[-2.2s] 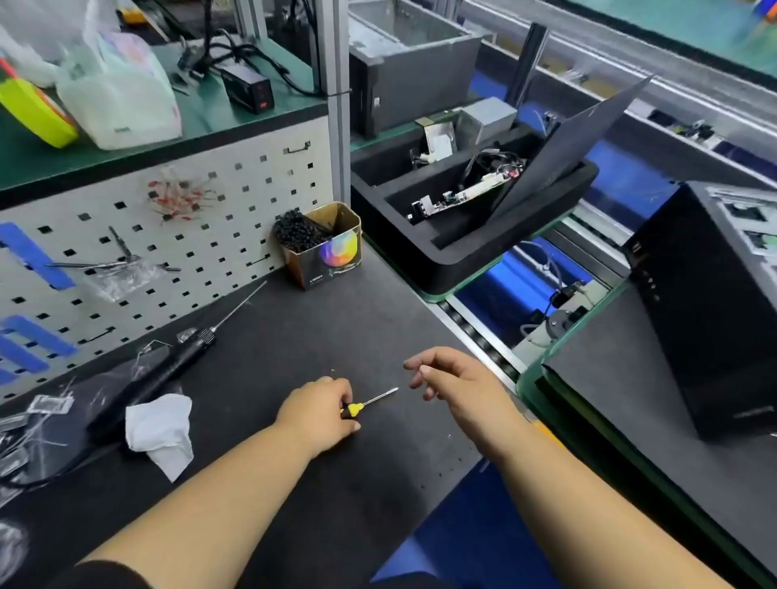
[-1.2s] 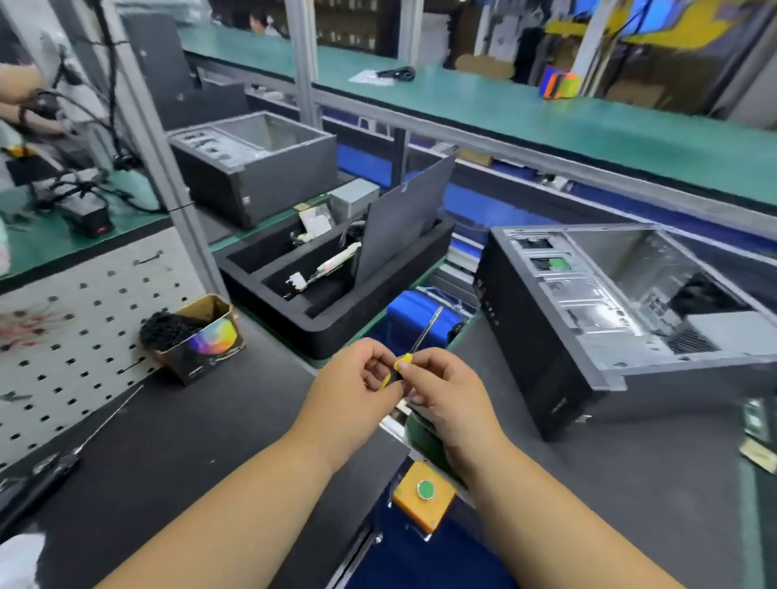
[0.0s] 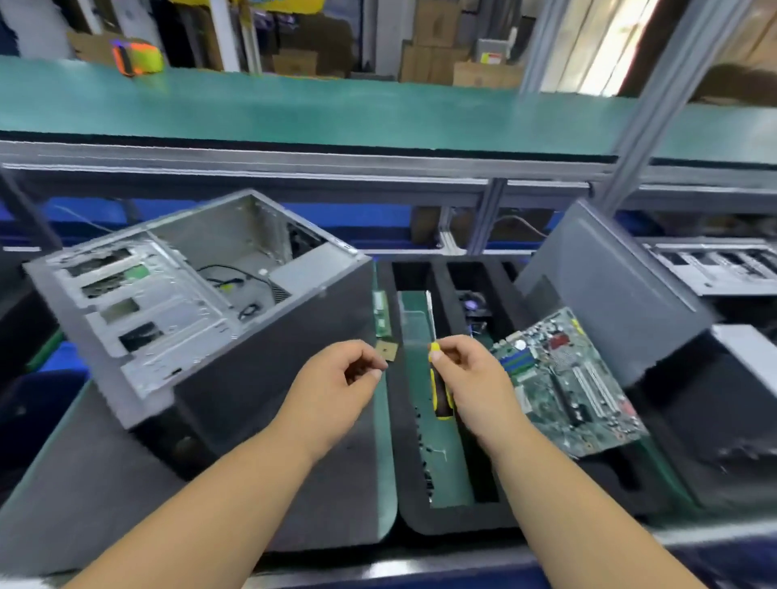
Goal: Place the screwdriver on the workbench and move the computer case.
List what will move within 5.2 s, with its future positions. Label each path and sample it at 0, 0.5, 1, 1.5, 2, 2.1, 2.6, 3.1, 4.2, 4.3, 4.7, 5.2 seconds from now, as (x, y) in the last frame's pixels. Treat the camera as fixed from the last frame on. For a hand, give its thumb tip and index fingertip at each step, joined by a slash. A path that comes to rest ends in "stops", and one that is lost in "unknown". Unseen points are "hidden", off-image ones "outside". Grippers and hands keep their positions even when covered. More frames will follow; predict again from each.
yellow and black screwdriver: (436, 356) (488, 417) (488, 418) hidden hidden hidden hidden (473, 420) stops
open computer case: (204, 316) (204, 316) (204, 316) (226, 292) (240, 296) (246, 294) (251, 294) (267, 306) (247, 326) (246, 328) (246, 325) (254, 324)
left hand: (374, 372)/(384, 374) (381, 390)/(392, 387) (365, 380)/(376, 379) (259, 326)/(246, 289) (195, 341)/(136, 314) (195, 342)/(133, 312) (174, 338)/(127, 303) (128, 345)/(108, 296) (209, 338)/(140, 324) (218, 337)/(143, 325) (204, 353)/(146, 322) (162, 358)/(141, 310)
right hand: (434, 350)/(430, 352) (480, 418)/(490, 421) (477, 419)/(495, 412) (371, 312)/(378, 303) (249, 278)/(271, 259) (251, 282)/(275, 261) (246, 284)/(276, 271) (231, 297)/(273, 283) (293, 284)/(302, 285) (293, 292)/(302, 294) (288, 303)/(312, 315) (276, 319)/(300, 332)

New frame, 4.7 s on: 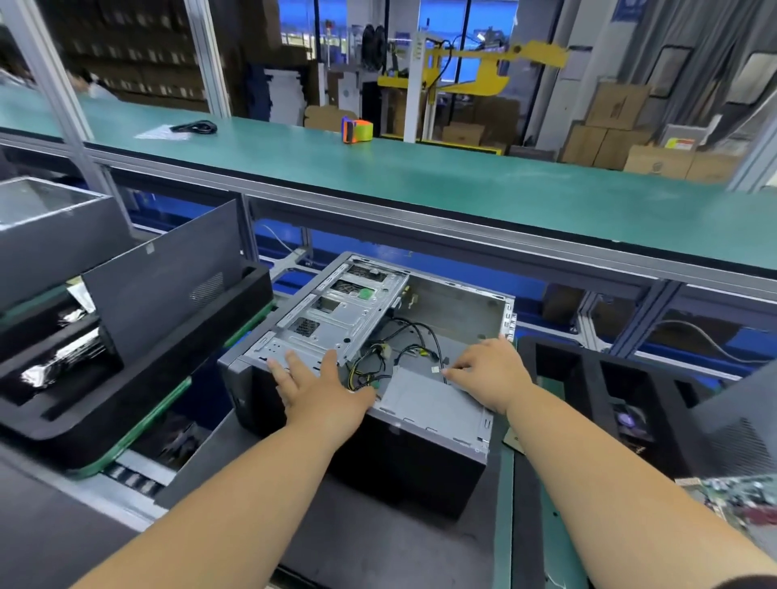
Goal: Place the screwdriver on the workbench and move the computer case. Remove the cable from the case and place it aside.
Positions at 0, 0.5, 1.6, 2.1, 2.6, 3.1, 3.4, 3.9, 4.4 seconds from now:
open computer case: (382, 364) (383, 362) (377, 373) (391, 377) (382, 384) (370, 378) (364, 377) (369, 380) (383, 382)
left hand: (365, 387)/(328, 346) (332, 380)/(325, 334) (316, 374)/(277, 335) (343, 381)/(290, 351) (343, 380)/(294, 335) (319, 365)/(297, 312) (313, 362)/(292, 313) (313, 361)/(288, 313) (298, 349)/(286, 314)
right hand: (442, 363)/(456, 380) (431, 377)/(444, 394) (429, 359)/(456, 359) (470, 358)/(514, 331) (466, 382)/(527, 365) (435, 415)/(515, 402) (432, 413)/(515, 402) (352, 365)/(367, 371) (348, 388)/(356, 389)

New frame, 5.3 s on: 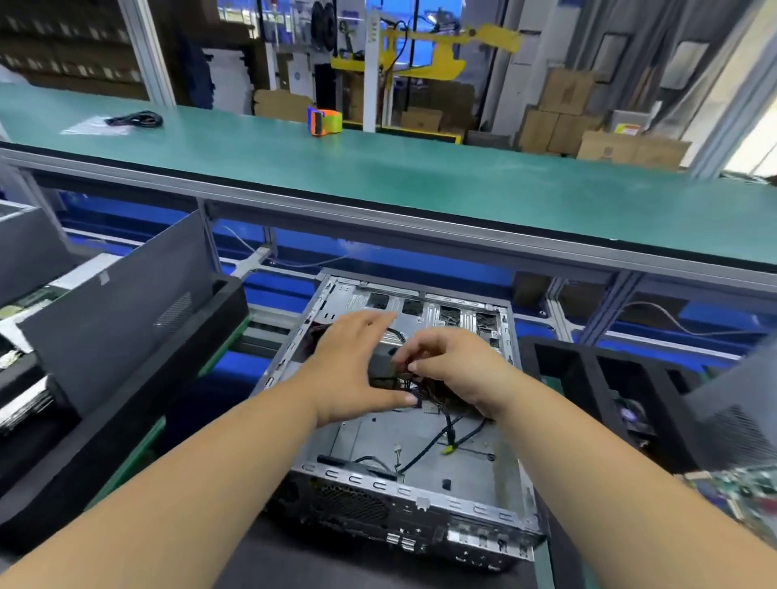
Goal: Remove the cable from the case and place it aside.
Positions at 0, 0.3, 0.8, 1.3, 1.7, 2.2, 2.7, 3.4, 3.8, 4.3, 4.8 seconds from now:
short black cable with connectors: (393, 362) (397, 345) (391, 338) (397, 334) (401, 309) (473, 319) (654, 351) (705, 440) (638, 451) (611, 492) (599, 467)
left hand: (413, 397)/(392, 308) (416, 366)/(405, 328) (391, 339)/(385, 320) (395, 327)/(379, 320) (398, 299)/(380, 293) (468, 279)/(478, 285) (618, 302)/(654, 321) (688, 395)/(637, 367) (663, 394)/(619, 370) (639, 399)/(655, 392) (602, 401)/(620, 400)
right hand: (414, 369)/(397, 365) (413, 346)/(400, 344) (433, 402)/(440, 386) (433, 410)/(446, 399) (481, 346)/(460, 346) (482, 373)/(486, 353) (660, 384)/(635, 371) (727, 462)/(726, 460) (670, 452)/(686, 451) (636, 473)/(647, 465) (620, 483)/(632, 496)

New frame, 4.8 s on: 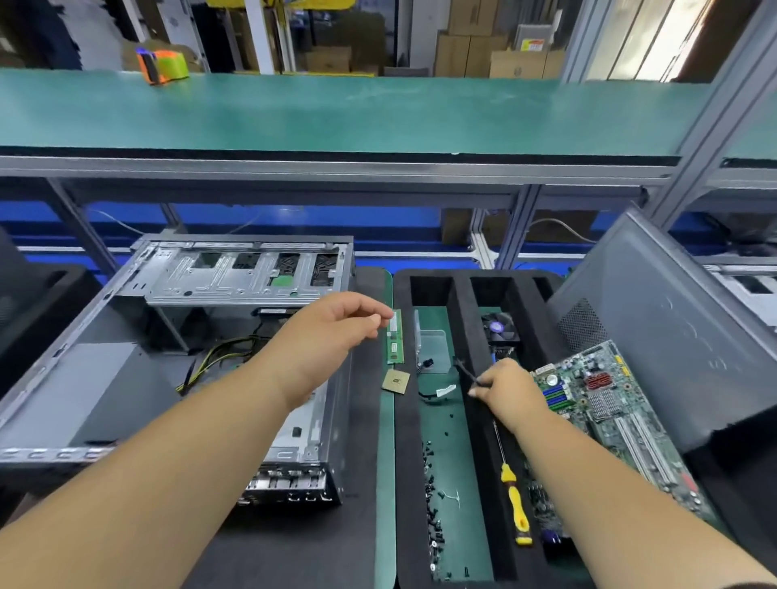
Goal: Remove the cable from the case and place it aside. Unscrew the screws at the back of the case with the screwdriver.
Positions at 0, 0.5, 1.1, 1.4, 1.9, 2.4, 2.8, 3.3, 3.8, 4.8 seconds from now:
yellow and black screwdriver: (509, 476) (509, 476) (509, 476) (509, 476) (510, 483) (367, 371) (270, 433) (312, 417) (326, 408) (260, 516)
open computer case: (194, 364) (194, 364) (194, 364) (194, 364) (194, 364) (191, 379) (174, 385) (203, 381) (221, 383) (206, 391)
short black cable with connectors: (452, 381) (530, 287) (522, 368) hidden hidden hidden hidden hidden hidden hidden
left hand: (376, 318)/(395, 314) (410, 310)/(431, 306) (443, 329)/(466, 324) (438, 355)/(458, 352) (291, 394)/(310, 389) (166, 435)/(176, 405) (148, 456)/(153, 435) (186, 450)/(189, 433) (232, 434)/(227, 414) (249, 459)/(247, 429)
right hand: (470, 391)/(479, 401) (541, 303)/(543, 303) (529, 360)/(532, 364) (501, 417)/(513, 421) (489, 478)/(508, 465) (369, 370)/(367, 362) (228, 458)/(278, 453) (282, 459)/(319, 442) (338, 424)/(324, 410) (267, 511)/(260, 502)

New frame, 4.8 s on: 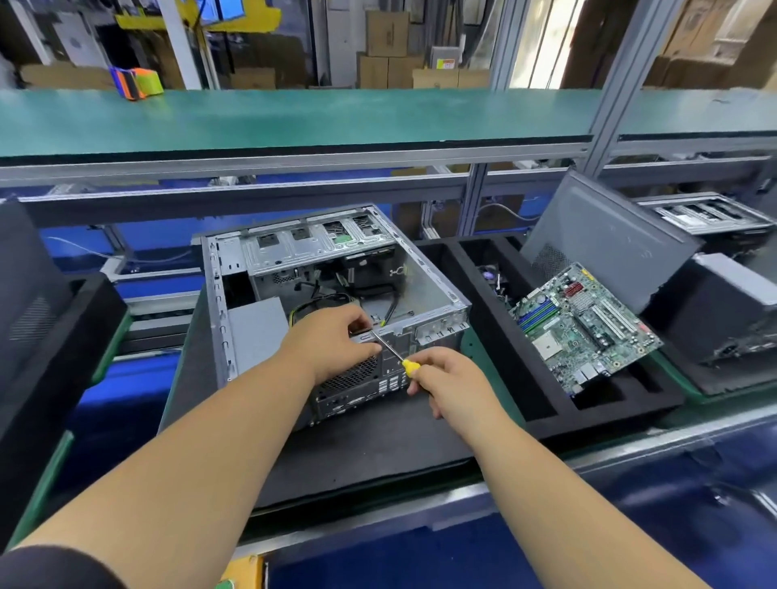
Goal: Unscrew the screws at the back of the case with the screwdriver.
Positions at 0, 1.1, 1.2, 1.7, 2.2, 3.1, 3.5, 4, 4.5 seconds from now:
yellow and black screwdriver: (410, 367) (415, 382) (415, 381) (412, 382) (413, 381) (406, 389) (401, 382) (405, 389) (397, 379)
right hand: (411, 366)/(405, 362) (415, 379)/(407, 380) (414, 378)/(407, 381) (413, 380)/(406, 381) (413, 378)/(407, 380) (404, 377)/(386, 390) (399, 378)/(407, 382) (402, 379)/(391, 399) (401, 385)/(407, 373)

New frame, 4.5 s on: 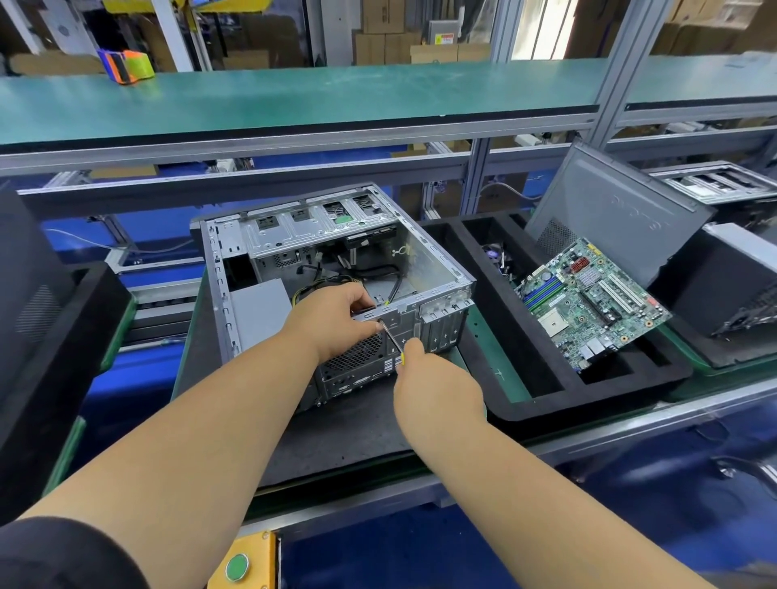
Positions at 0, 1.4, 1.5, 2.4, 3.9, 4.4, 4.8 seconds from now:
yellow and black screwdriver: (402, 356) (413, 365) (411, 365) (416, 355) (412, 364) (410, 360) (411, 373)
left hand: (382, 324)/(372, 312) (381, 324)/(371, 311) (381, 324)/(371, 311) (382, 325)/(372, 311) (377, 320)/(381, 313) (400, 328)/(398, 338) (396, 335)/(399, 338)
right hand: (407, 362)/(412, 350) (411, 351)/(390, 387) (410, 359)/(390, 387) (411, 350)/(421, 375) (413, 361)/(394, 383) (414, 362)/(412, 387) (401, 354)/(396, 387)

